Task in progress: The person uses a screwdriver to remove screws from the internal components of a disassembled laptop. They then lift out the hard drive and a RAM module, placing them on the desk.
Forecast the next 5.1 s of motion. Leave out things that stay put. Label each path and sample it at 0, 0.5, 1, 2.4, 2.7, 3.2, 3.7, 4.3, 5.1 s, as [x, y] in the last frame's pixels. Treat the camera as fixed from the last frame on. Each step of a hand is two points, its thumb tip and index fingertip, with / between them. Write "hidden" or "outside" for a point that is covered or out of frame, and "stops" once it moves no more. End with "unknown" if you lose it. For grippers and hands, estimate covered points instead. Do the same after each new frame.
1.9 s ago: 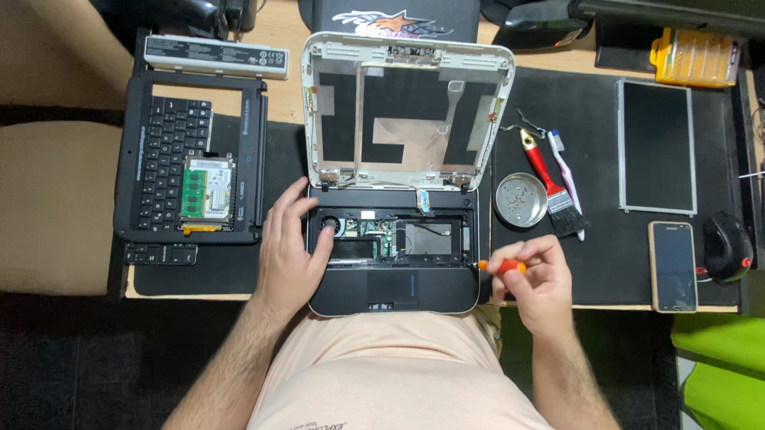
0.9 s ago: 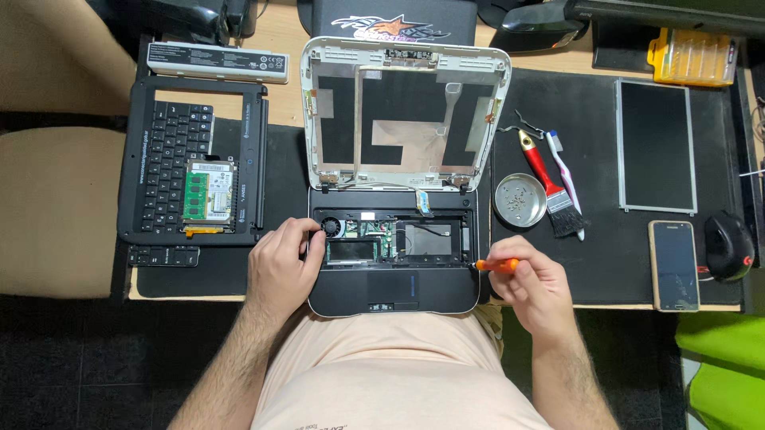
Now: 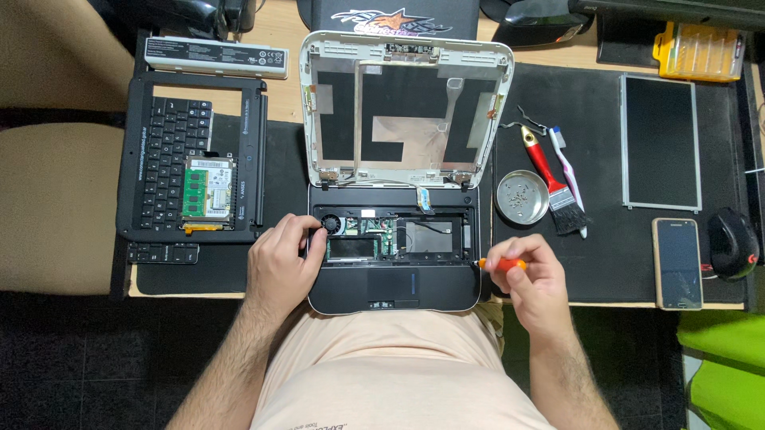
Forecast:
orange-handled screwdriver: [501, 264] [499, 260] [497, 264] [504, 263] [510, 263] [574, 226] [556, 229] [420, 248] [341, 249]
left hand: [321, 230]/[318, 228] [321, 230]/[318, 227] [322, 231]/[318, 227] [323, 230]/[319, 226] [323, 229]/[319, 226] [324, 229]/[320, 226] [324, 230]/[318, 224] [325, 231]/[319, 226] [299, 226]/[308, 215]
right hand: [512, 266]/[510, 256] [523, 256]/[495, 248] [513, 267]/[504, 257] [484, 263]/[499, 238] [493, 261]/[511, 238] [545, 213]/[555, 213] [525, 217]/[539, 218] [405, 253]/[427, 225] [339, 255]/[331, 232]

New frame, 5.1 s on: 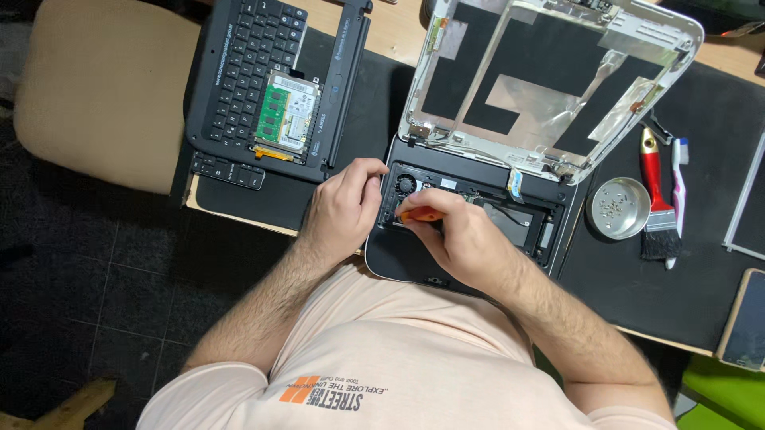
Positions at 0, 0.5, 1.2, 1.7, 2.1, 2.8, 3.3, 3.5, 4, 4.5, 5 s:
orange-handled screwdriver: [417, 215] [404, 217] [395, 232] [401, 223] [398, 222] [397, 216] [399, 225] [394, 219] [401, 219] [397, 215] [402, 212]
right hand: [411, 220]/[413, 195] [401, 222]/[393, 204] [388, 240]/[374, 222] [410, 227]/[387, 225] [396, 230]/[378, 216] [404, 211]/[376, 205] [388, 243]/[387, 215] [400, 216]/[376, 218] [391, 232]/[384, 208] [403, 212]/[376, 211] [390, 226]/[385, 208]

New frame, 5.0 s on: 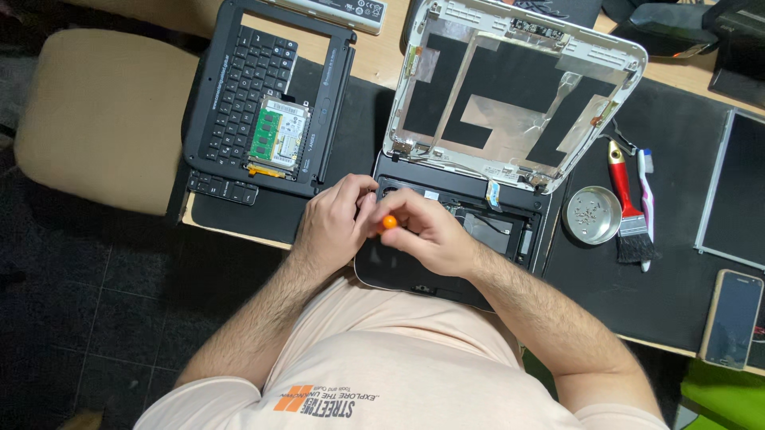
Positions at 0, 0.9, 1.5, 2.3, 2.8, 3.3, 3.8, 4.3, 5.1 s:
orange-handled screwdriver: [388, 222] [428, 204] [640, 245] [597, 264] [611, 270] stops
open disassembled laptop: [469, 172] [469, 172] [469, 172] [473, 172] [481, 177] [478, 178] [484, 181] stops
left hand: [369, 194]/[374, 186] [356, 194]/[373, 185] [350, 201]/[369, 184] [372, 177]/[377, 139] [372, 182]/[363, 158] [358, 199]/[373, 156] [367, 219]/[380, 159] [368, 233]/[384, 162] [368, 228]/[383, 162]
right hand: [377, 235]/[373, 219] [432, 208]/[422, 191] [613, 224]/[625, 225] [544, 257]/[573, 264] [548, 260]/[587, 268] [549, 261]/[586, 270] [556, 261]/[588, 273] stops

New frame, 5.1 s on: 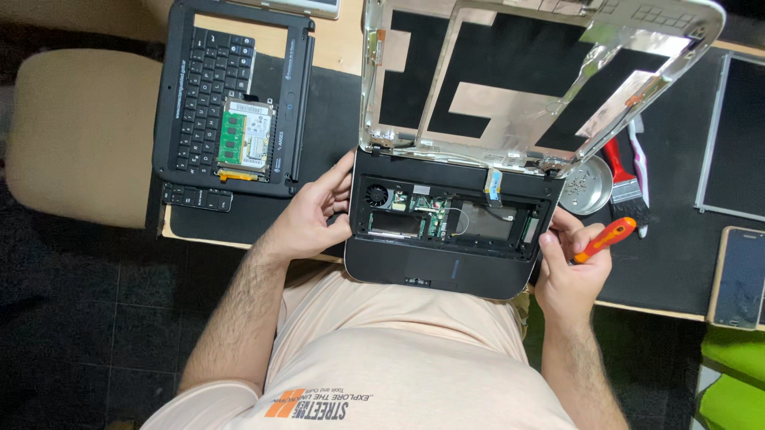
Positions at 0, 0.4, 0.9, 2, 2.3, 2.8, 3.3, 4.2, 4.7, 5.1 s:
orange-handled screwdriver: [602, 240] [603, 240] [603, 239] [595, 242] [585, 244] [574, 244] [563, 245] [566, 242] [569, 249] [555, 241]
open disassembled laptop: [464, 160] [463, 161] [465, 161] [460, 155] [454, 155] [451, 151] stops
left hand: [350, 221]/[357, 152] [349, 221]/[356, 151] [348, 220]/[356, 150] [348, 216]/[359, 145] [361, 194]/[353, 141] [375, 179]/[356, 138] [381, 177]/[354, 143] [382, 181]/[352, 140] [384, 219]/[395, 218] [412, 229]/[410, 222]
right hand: [546, 233]/[576, 248] [545, 233]/[576, 249] [546, 233]/[577, 249] [537, 234]/[569, 254] [526, 237]/[559, 256] [517, 235]/[548, 259] [516, 235]/[538, 263] [528, 231]/[533, 246] [554, 243]/[537, 260] [529, 235]/[526, 247]

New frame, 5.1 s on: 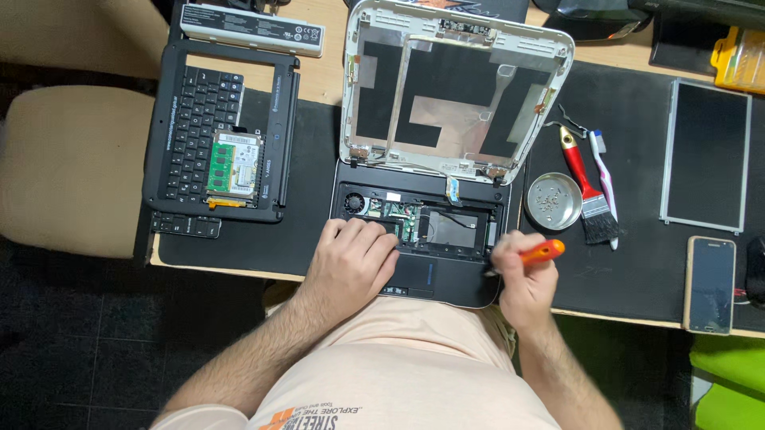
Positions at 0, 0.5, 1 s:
orange-handled screwdriver: [532, 256] [460, 217] [457, 230]
left hand: [397, 249]/[395, 242] [398, 249]/[398, 240] [407, 248]/[409, 235]
right hand: [508, 251]/[506, 262] [430, 226]/[440, 219] [430, 231]/[440, 224]

